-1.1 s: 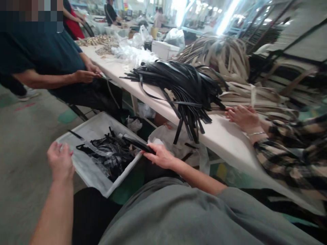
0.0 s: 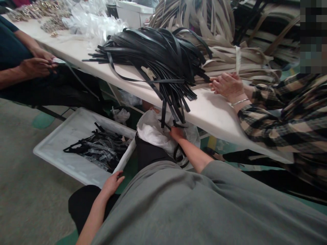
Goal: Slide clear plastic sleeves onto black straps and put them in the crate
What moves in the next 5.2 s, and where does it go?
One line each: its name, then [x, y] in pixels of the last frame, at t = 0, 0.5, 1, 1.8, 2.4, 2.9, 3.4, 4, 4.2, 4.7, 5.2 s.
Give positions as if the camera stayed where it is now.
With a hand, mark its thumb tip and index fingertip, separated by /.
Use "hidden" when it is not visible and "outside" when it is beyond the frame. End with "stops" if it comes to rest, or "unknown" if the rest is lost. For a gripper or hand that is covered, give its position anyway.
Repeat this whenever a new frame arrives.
bunch of black straps: [173, 131] [165, 134] [137, 142] [109, 131] [109, 123] [110, 121] [108, 124] [108, 132] [114, 142] [113, 143] [119, 141]
clear plastic sleeve: hidden hidden hidden [116, 157] [121, 150] [125, 151] [122, 150] [123, 152] [121, 154] [120, 155] [71, 165]
right hand: [170, 132]/[171, 130] [166, 138]/[165, 139] [134, 150]/[135, 154] [109, 139]/[112, 148] [108, 135]/[110, 137] [107, 135]/[112, 138] [107, 138]/[111, 140] [109, 142]/[116, 145] [116, 152]/[121, 150] [115, 151]/[119, 151] [121, 144]/[126, 156]

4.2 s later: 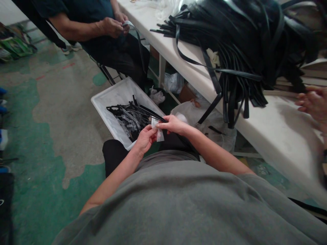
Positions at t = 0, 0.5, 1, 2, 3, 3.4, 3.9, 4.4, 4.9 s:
bunch of black straps: [156, 116] [154, 117] [161, 118] [151, 127] [148, 119] [151, 126] [152, 125] [158, 122] [163, 129]
clear plastic sleeve: [157, 129] [155, 130] [123, 120] [131, 121] [133, 123] [136, 125] [137, 125] [139, 125] [148, 131]
black strap: hidden hidden hidden hidden [147, 128] [148, 130] [151, 130] [153, 131] [155, 132]
left hand: [158, 128]/[155, 129] [158, 134]/[157, 135] [125, 114]/[127, 117] [135, 122]/[135, 125] [144, 128]/[141, 131] [143, 127]/[139, 132] [144, 126]/[140, 131] [144, 127]/[139, 132] [149, 132]/[146, 133]
right hand: [155, 125]/[159, 126] [154, 124]/[155, 126] [163, 121]/[160, 133] [151, 135]/[154, 139] [152, 131]/[146, 123] [154, 133]/[148, 124] [157, 132]/[151, 125] [160, 134]/[155, 127] [161, 131]/[153, 127]

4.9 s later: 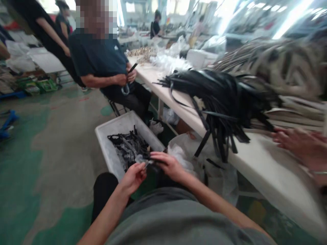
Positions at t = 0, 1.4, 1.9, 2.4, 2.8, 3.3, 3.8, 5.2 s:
bunch of black straps: [159, 160] [170, 127] [164, 152] [189, 165] [163, 176] [191, 157] [190, 154] [148, 131]
clear plastic sleeve: [145, 162] [151, 188] [152, 185] [140, 191] [133, 134] hidden hidden hidden
black strap: [152, 163] [155, 178] [154, 177] [151, 186] [127, 127] hidden hidden hidden
clear plastic sleeve: hidden hidden hidden hidden hidden hidden [188, 169] [143, 148]
left hand: [146, 163]/[143, 164] [150, 165]/[153, 169] [160, 169]/[161, 171] [139, 161]/[138, 163] [115, 132]/[111, 129] [146, 169]/[145, 165] [158, 169]/[159, 169] [144, 152]/[146, 150]
right hand: [157, 162]/[150, 158] [164, 137]/[160, 137] [161, 154]/[159, 154] [182, 169]/[178, 165] [169, 180]/[164, 174] [191, 163]/[193, 157] [184, 160]/[183, 163] [146, 138]/[147, 139]

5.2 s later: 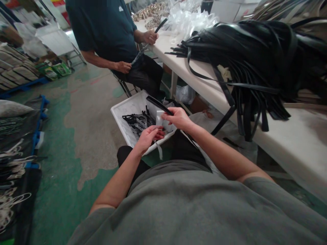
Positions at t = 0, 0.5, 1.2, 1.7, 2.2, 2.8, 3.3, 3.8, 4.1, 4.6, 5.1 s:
bunch of black straps: [163, 108] [166, 100] [168, 124] [160, 133] [159, 132] [165, 130] [165, 130] [163, 128] [160, 131] [161, 126] [167, 125]
clear plastic sleeve: [159, 126] [159, 127] [142, 131] [144, 126] [146, 126] [146, 128] [144, 130] [148, 127] [149, 131] [151, 130] [157, 131]
black strap: hidden hidden hidden hidden hidden [159, 136] [161, 136] [158, 131] [156, 132] [162, 133] [169, 136]
left hand: [160, 129]/[162, 128] [159, 144]/[160, 145] [142, 126]/[142, 130] [143, 122]/[145, 125] [148, 124]/[147, 126] [152, 129]/[149, 132] [156, 132]/[153, 136] [161, 132]/[159, 136] stops
right hand: [161, 116]/[163, 117] [162, 108]/[164, 110] [166, 129]/[167, 140] [163, 140]/[165, 149] [162, 140]/[165, 147] [166, 139]/[162, 134] [167, 137]/[161, 128] [168, 134]/[162, 125] [166, 136]/[161, 127] [166, 133]/[162, 124] [169, 130]/[163, 125]

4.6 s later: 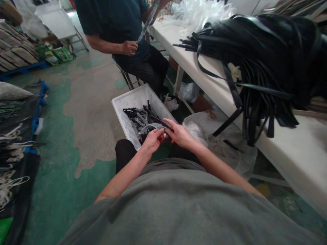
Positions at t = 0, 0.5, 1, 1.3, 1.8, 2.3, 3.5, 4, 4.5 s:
bunch of black straps: [162, 123] [169, 123] [161, 139] [183, 147] [176, 110] [171, 102] [217, 138] [223, 151] [220, 147]
clear plastic sleeve: [152, 127] [159, 128] [164, 133] [159, 137] [162, 161] [167, 165] hidden hidden hidden
black strap: [163, 130] [170, 134] [166, 140] [164, 143] [165, 162] [170, 165] hidden hidden hidden
left hand: [163, 128]/[159, 132] [165, 129]/[161, 133] [165, 133]/[165, 130] [138, 111]/[142, 112] [156, 130]/[159, 131] [165, 142]/[168, 148] [143, 128]/[144, 126] [156, 141]/[157, 139] [159, 144]/[159, 141]
right hand: [168, 131]/[164, 121] [171, 127]/[165, 122] [168, 135]/[159, 134] [181, 152]/[179, 155] [173, 118]/[169, 119] [172, 113]/[166, 115] [214, 142]/[214, 146] [217, 143]/[215, 151] [216, 141]/[212, 147]

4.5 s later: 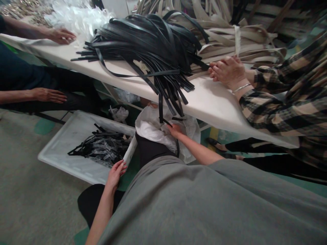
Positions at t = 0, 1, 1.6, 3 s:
bunch of black straps: [171, 127] [159, 128] [122, 137] [123, 128]
clear plastic sleeve: hidden [134, 143] [102, 146] [114, 145]
left hand: [124, 163]/[123, 161] [131, 146]/[131, 147] [93, 146]/[93, 146] [119, 148]/[120, 152]
right hand: [166, 125]/[167, 131] [162, 129]/[161, 129] [124, 152]/[123, 149] [121, 136]/[126, 145]

